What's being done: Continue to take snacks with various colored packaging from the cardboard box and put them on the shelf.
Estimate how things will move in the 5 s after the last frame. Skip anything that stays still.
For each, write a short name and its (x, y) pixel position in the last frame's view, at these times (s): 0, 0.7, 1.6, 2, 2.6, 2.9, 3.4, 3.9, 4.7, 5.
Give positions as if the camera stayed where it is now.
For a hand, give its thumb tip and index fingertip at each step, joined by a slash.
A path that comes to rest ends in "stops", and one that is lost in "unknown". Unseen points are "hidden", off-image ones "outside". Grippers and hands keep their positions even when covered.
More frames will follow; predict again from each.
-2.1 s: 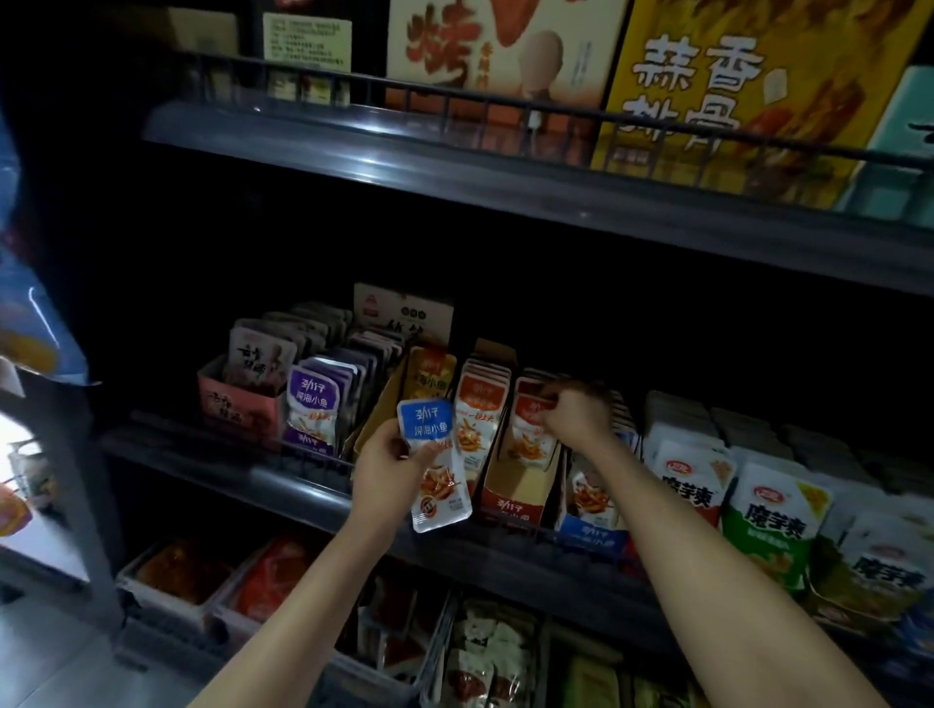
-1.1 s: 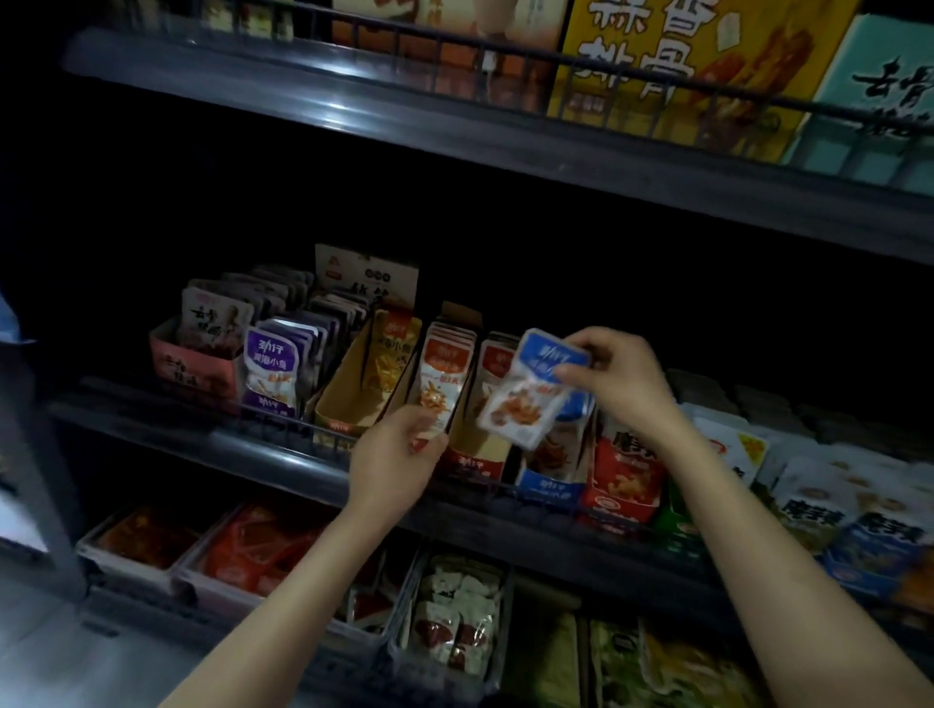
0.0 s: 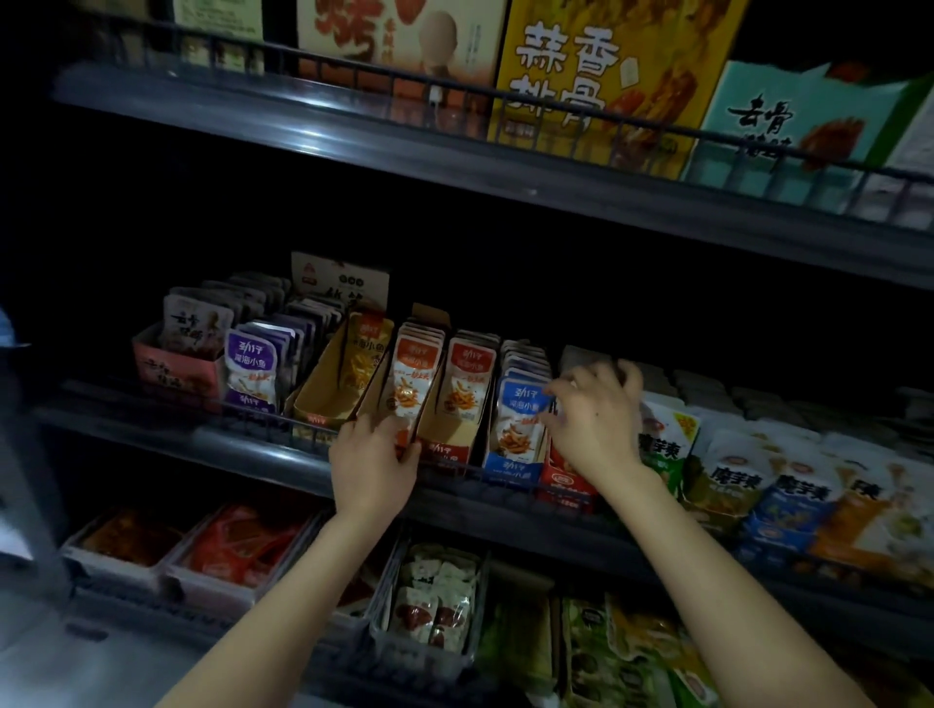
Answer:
gold fish snack packet: hidden outside outside outside outside outside outside outside outside (412, 689)
left hand: (413, 446)/(402, 428) outside outside outside outside outside outside outside outside/(383, 707) (429, 653)/(407, 611)
right hand: (551, 416)/(556, 397) outside outside outside outside outside outside outside outside (453, 692)/(486, 588)

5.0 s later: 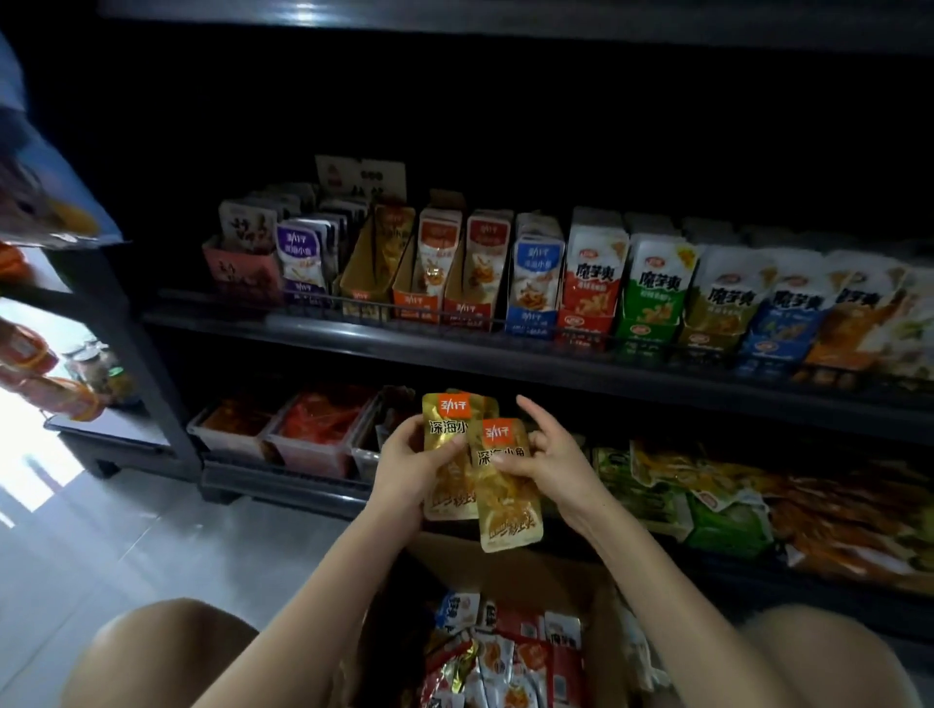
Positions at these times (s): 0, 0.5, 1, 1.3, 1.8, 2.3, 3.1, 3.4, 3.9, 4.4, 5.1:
gold fish snack packet: (455, 454) (381, 354) (331, 292) (331, 288) (337, 288) (350, 290) (382, 229) (384, 260) (387, 261) (386, 250) (386, 250)
gold fish snack packet: (505, 485) (459, 294) (384, 221) (382, 229) (391, 251) (371, 210) hidden hidden hidden hidden hidden
left hand: (466, 435)/(448, 415) (385, 332)/(371, 322) (330, 271)/(311, 262) (330, 267)/(311, 259) (335, 267)/(316, 257) (353, 273)/(337, 260) (345, 276)/(324, 283) (351, 286)/(343, 282) (354, 286)/(348, 286) (353, 285)/(341, 286) (362, 555)/(363, 547)
right hand: (488, 460)/(510, 400) (474, 276)/(483, 261) (394, 196)/(407, 189) (386, 208)/(396, 203) (401, 231)/(404, 220) (341, 247)/(345, 233) (391, 205)/(398, 190) (385, 237)/(387, 217) (390, 233)/(404, 234) (400, 237)/(409, 215) (472, 532)/(473, 522)

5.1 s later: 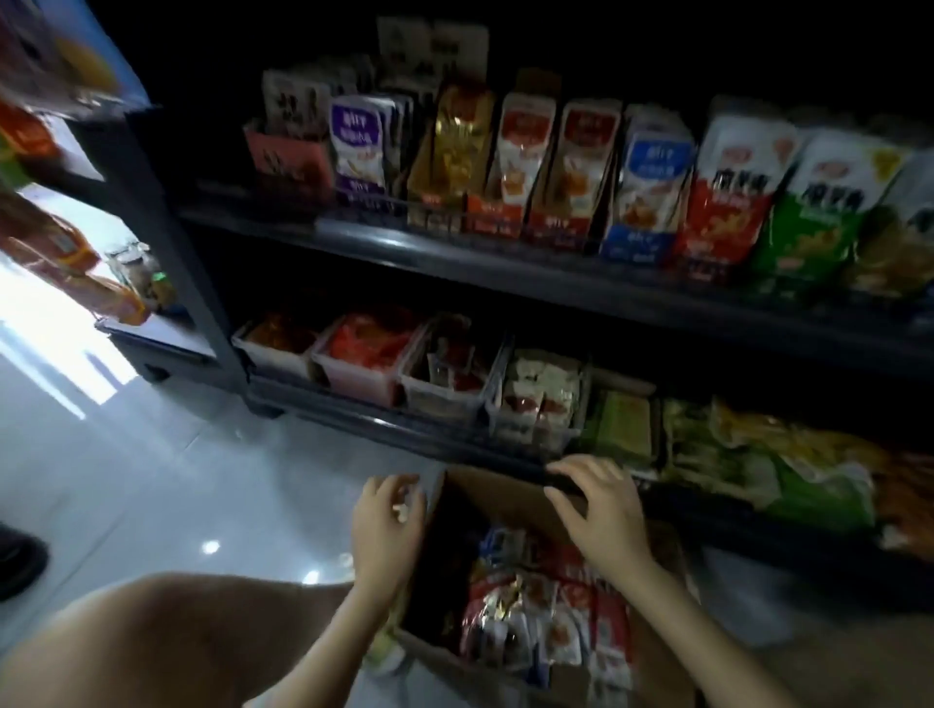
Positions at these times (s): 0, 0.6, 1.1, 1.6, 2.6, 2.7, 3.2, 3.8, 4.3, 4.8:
brown cardboard box: (543, 599) (550, 574) (551, 567) (549, 572) (659, 699) stops
gold fish snack packet: (489, 601) (489, 601) (494, 601) (534, 626) (602, 485) (605, 481) (695, 398) (681, 330) (642, 359) (546, 150)
orange and white fish snack packet: hidden hidden hidden (550, 647) hidden hidden (615, 414) (644, 339) (671, 268) (461, 238)
red and white konjac snack packet: hidden (490, 581) (489, 577) (528, 572) (542, 472) (551, 467) (579, 377) (660, 312) (617, 280) (407, 213)
left hand: (418, 492)/(418, 483) (418, 563)/(412, 529) (402, 594)/(407, 530) (407, 582)/(412, 525) (559, 467)/(552, 448) (569, 460)/(558, 441) (593, 366)/(577, 353) (681, 308)/(660, 290) (633, 307)/(621, 276) (431, 220)/(423, 206)
right hand: (546, 483)/(545, 471) (524, 605)/(536, 586) (489, 571)/(498, 571) (549, 581)/(547, 583) (584, 468)/(585, 442) (595, 467)/(592, 450) (705, 384)/(696, 375) (677, 348)/(657, 327) (654, 332)/(654, 242) (565, 137)/(594, 91)

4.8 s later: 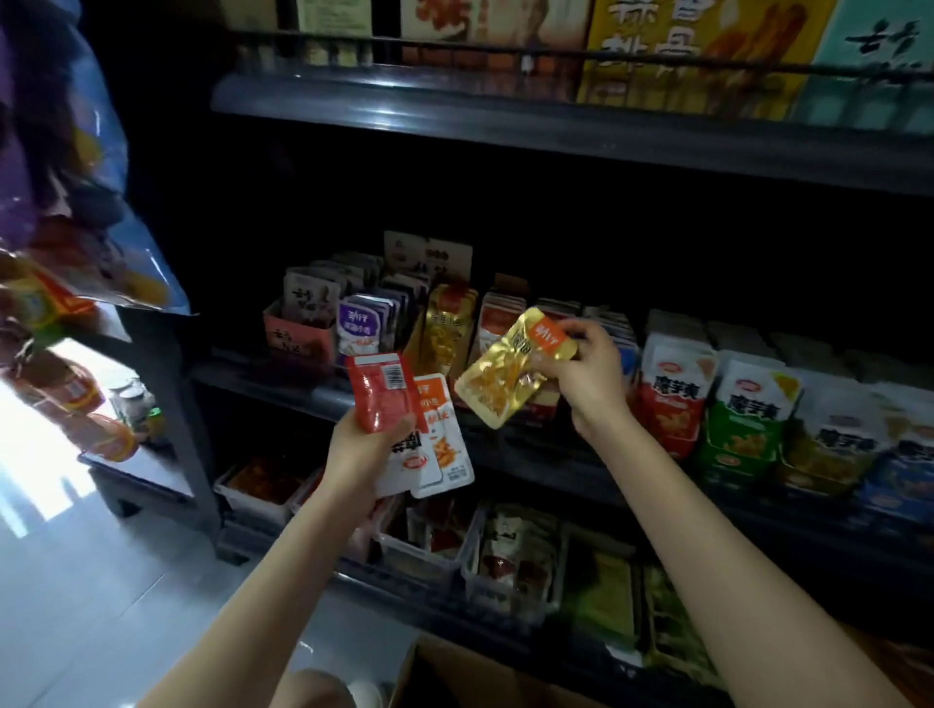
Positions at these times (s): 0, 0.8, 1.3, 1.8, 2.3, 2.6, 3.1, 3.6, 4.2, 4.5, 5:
gold fish snack packet: (514, 368) (443, 332) stops
orange and white fish snack packet: (441, 435) (362, 409) (419, 430) (566, 431) (530, 309) (502, 310) (491, 347) (492, 356) stops
red and white konjac snack packet: (394, 423) (319, 410) (382, 416) (427, 437) (416, 409) (404, 382) (410, 385) (471, 398) (578, 432) (673, 493) (706, 384)
left hand: (415, 419)/(410, 407) (336, 391)/(329, 385) (395, 403)/(393, 397) (443, 417)/(442, 417) (426, 387)/(427, 385) (412, 361)/(414, 360) (419, 371)/(420, 368) (477, 402)/(474, 375) (576, 424)/(554, 385) (691, 480)/(697, 427) (632, 422)/(609, 407)
right hand: (529, 358)/(550, 329) (458, 323)/(462, 297) (423, 391)/(421, 377) (594, 404)/(599, 388) (554, 290)/(563, 279) (518, 292)/(519, 280) (507, 328)/(520, 311) (502, 358)/(502, 362) (627, 454)/(633, 423) (700, 451)/(711, 400) (762, 358)/(779, 342)

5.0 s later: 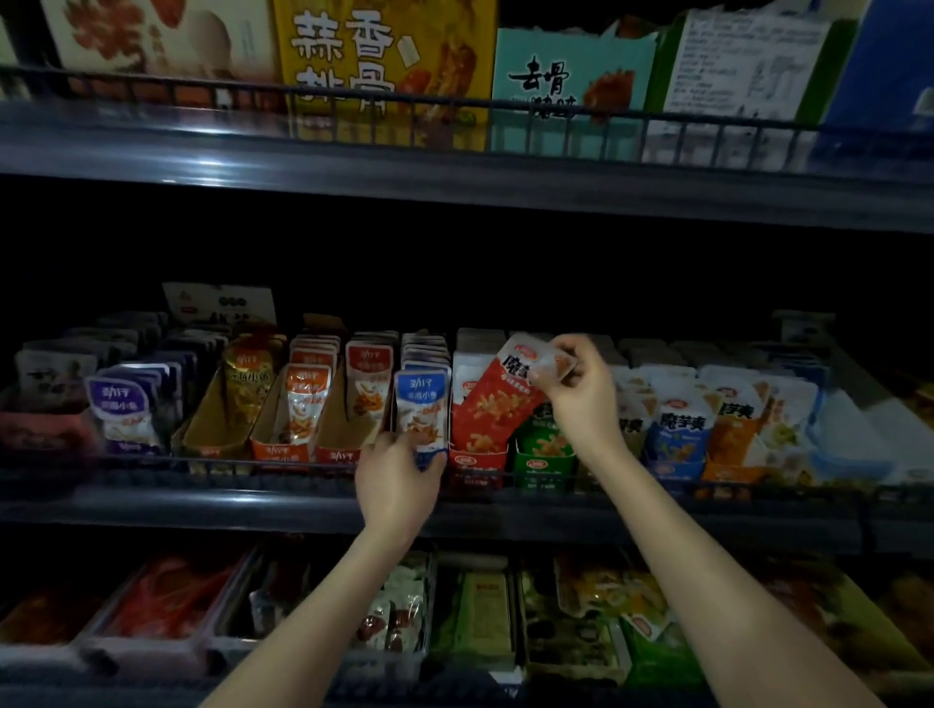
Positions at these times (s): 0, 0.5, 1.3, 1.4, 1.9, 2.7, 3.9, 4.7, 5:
red and white konjac snack packet: (509, 394) (480, 417) stops
left hand: (442, 448)/(424, 436) (457, 449)/(440, 435) (348, 563)/(330, 543) (312, 639)/(298, 620) outside outside outside outside outside
right hand: (533, 366)/(543, 348) (491, 397)/(490, 365) (487, 531)/(493, 494) (469, 607)/(473, 571) outside outside outside outside outside

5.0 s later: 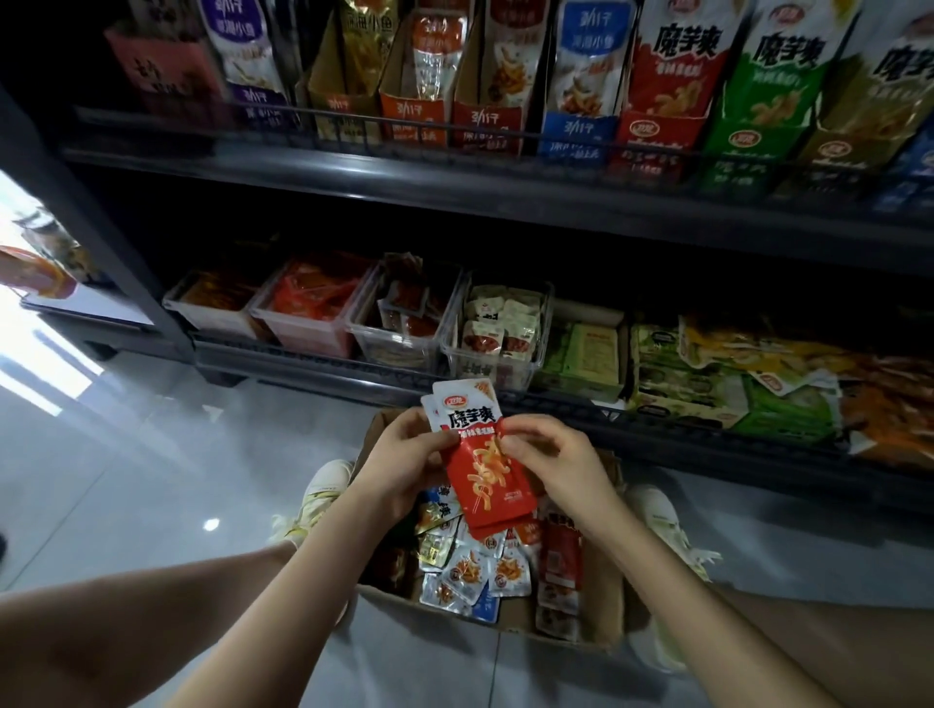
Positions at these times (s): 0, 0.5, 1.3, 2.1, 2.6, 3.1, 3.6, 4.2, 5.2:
red and white konjac snack packet: (473, 470) (562, 406) outside hidden hidden hidden hidden hidden hidden
red and white konjac snack packet: (483, 453) (549, 397) outside (683, 63) (680, 76) (680, 76) hidden hidden hidden
red and white konjac snack packet: (514, 493) (514, 493) (514, 493) (514, 493) (514, 493) (514, 493) (514, 493) (498, 515) (425, 516)
left hand: (459, 436)/(452, 425) (529, 373)/(532, 323) (555, 104)/(529, 108) (572, 120)/(534, 109) (538, 122)/(513, 108) (388, 461)/(383, 454) (363, 523)/(343, 489) (363, 531)/(342, 492) (422, 509)/(410, 496)
right hand: (499, 436)/(497, 419) (549, 384)/(563, 341) outside (700, 41)/outside (745, 50)/(790, 6) (563, 461)/(558, 454) (511, 528)/(514, 512) (508, 549)/(499, 525) (538, 550)/(550, 530)

